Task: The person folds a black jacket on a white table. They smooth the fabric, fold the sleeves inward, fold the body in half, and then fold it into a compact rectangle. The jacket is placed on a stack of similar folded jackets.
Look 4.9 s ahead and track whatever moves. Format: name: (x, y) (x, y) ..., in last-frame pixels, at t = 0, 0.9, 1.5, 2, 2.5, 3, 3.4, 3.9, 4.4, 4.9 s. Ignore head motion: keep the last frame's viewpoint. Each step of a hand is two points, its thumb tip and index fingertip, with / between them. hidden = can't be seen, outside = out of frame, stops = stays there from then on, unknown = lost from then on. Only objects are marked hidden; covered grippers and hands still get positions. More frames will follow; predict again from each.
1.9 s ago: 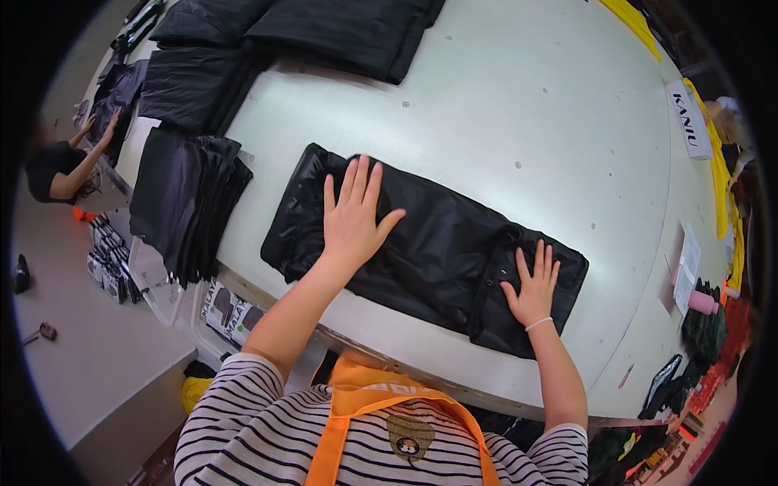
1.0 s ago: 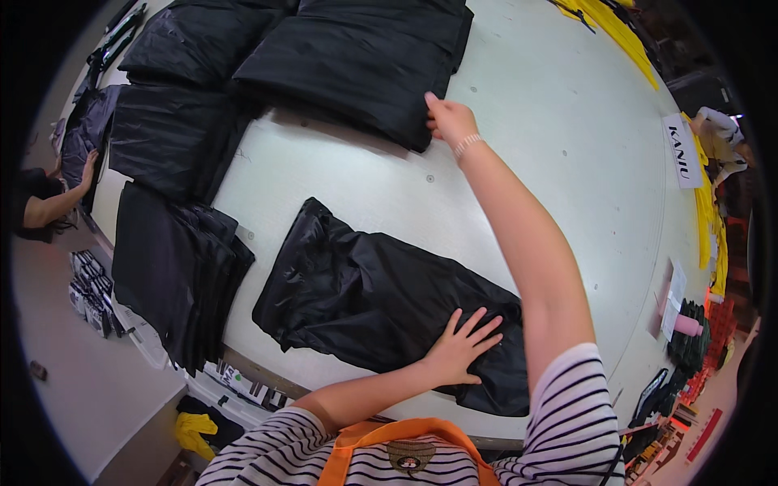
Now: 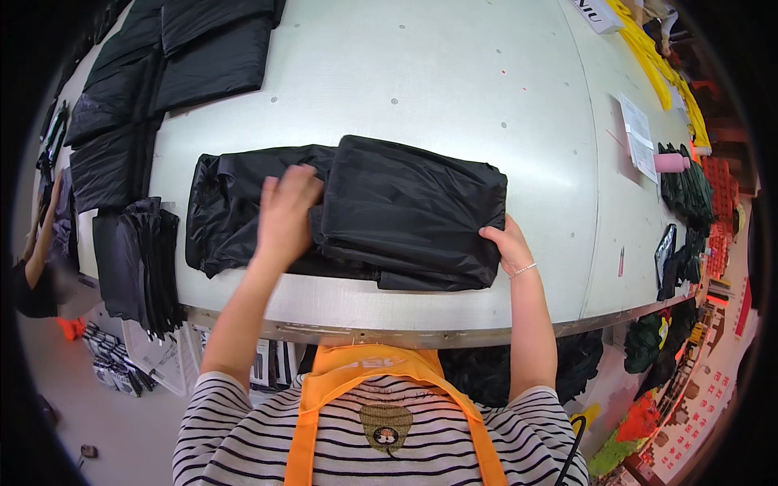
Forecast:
black jacket: (304, 219) (327, 209) (417, 208) (444, 227) (432, 278) (434, 289) (431, 284) (427, 284) (328, 208) (319, 214)
left hand: (312, 207)/(313, 178) (210, 247)/(215, 241) (443, 274)/(452, 270) (415, 290)/(429, 274) (411, 341)/(389, 320) (413, 276)/(388, 241) (409, 329)/(371, 306) (399, 317)/(374, 296) (370, 272)/(369, 253) (160, 273)/(141, 261)
right hand: (482, 230)/(482, 214) (423, 247)/(427, 205) (486, 202)/(467, 189) (503, 219)/(504, 213) (477, 278)/(509, 240) (449, 288)/(487, 260) (462, 289)/(494, 258) (449, 301)/(490, 263) (316, 273)/(331, 216) (336, 257)/(326, 214)

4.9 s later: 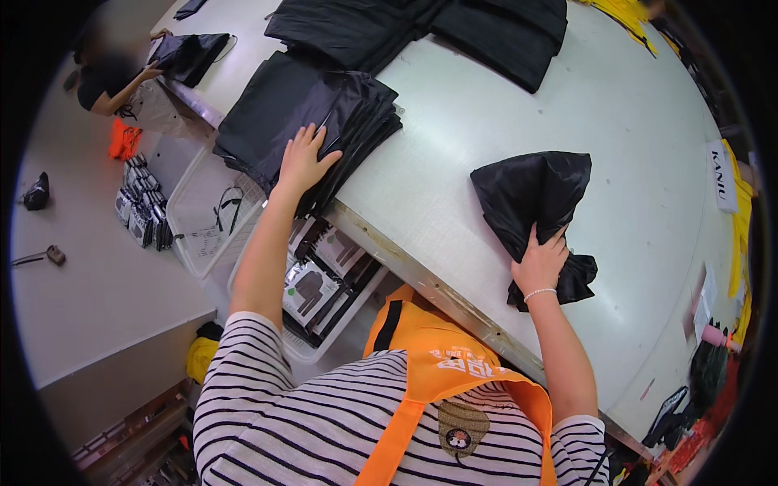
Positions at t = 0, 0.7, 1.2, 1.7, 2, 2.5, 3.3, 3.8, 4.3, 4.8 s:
black jacket: (537, 219) (626, 336) (592, 372) (511, 333) (525, 303) (545, 316) (524, 333) (529, 310) (542, 270) (561, 269)
black zippered pouch: (286, 122) (520, 223) (546, 245) (559, 243) (557, 239) (574, 239) (611, 272) (599, 266) (593, 233) (596, 229)
left hand: (336, 151)/(318, 124) (522, 302)/(536, 281) (521, 287)/(525, 277) (546, 263)/(543, 259) (511, 232)/(520, 213) (511, 291)/(507, 287) (540, 336)/(566, 326) (523, 275)/(550, 250) (529, 288)/(532, 277) (545, 291)/(550, 284)
right hand: (521, 258)/(538, 222) (627, 346)/(622, 337) (574, 394)/(585, 380) (518, 386)/(523, 355) (528, 343)/(535, 318) (545, 321)/(555, 313) (555, 299)/(561, 291) (577, 285)/(579, 279) (580, 251)/(574, 253) (681, 343)/(685, 337)

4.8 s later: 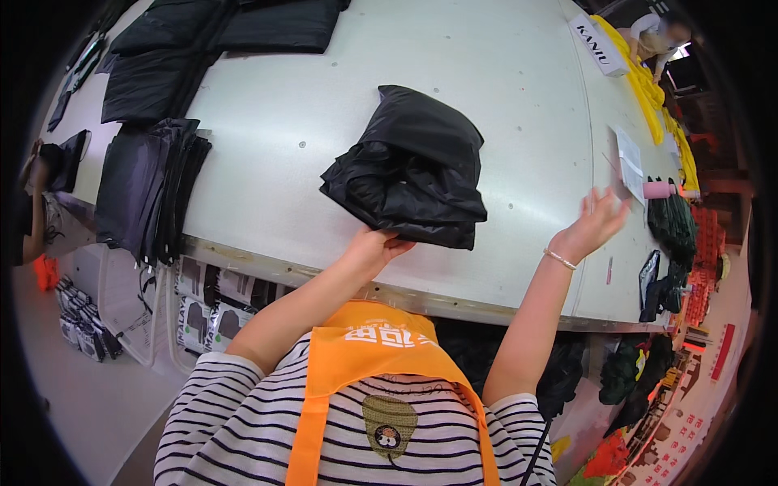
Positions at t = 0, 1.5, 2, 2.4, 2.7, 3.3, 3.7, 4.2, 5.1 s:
black jacket: (405, 194) (408, 234) (452, 194) (470, 183) (484, 194) (468, 214) hidden hidden hidden
black zippered pouch: (423, 136) (414, 165) (426, 139) (438, 138) (443, 160) (423, 164) (420, 177) (413, 179) (422, 161)
left hand: (397, 224)/(403, 214) (401, 257)/(431, 225) (434, 185)/(481, 186) (443, 176)/(490, 165) (465, 182)/(500, 175) (441, 224)/(458, 215) (440, 261)/(445, 250) (433, 266)/(439, 257) (450, 218)/(464, 211)
right hand: (594, 194)/(599, 186) (456, 242)/(455, 233) (434, 208)/(430, 208) (450, 204)/(446, 203) (483, 219)/(492, 213) (465, 238)/(476, 235) (471, 256)/(485, 252) (452, 227)/(456, 223) (467, 234)/(473, 220)

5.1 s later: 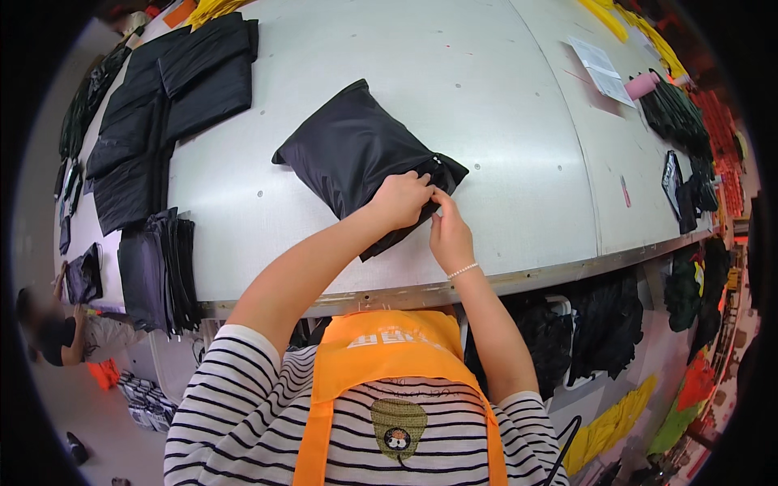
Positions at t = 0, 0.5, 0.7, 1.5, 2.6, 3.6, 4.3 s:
black zippered pouch: (365, 160) (361, 156) (363, 153) (390, 187) (403, 225) (411, 233) (415, 223)
left hand: (416, 203)/(429, 191) (411, 190)/(426, 177) (413, 181)/(428, 168) (447, 214)/(452, 188) (449, 194)/(432, 157) (443, 164)/(436, 166) (449, 151)/(441, 155)
right hand: (434, 213)/(433, 197) (423, 229)/(419, 213) (394, 251)/(393, 240) (452, 256)/(450, 256) (472, 208)/(470, 199) (450, 161)/(448, 159) (475, 286)/(478, 282)

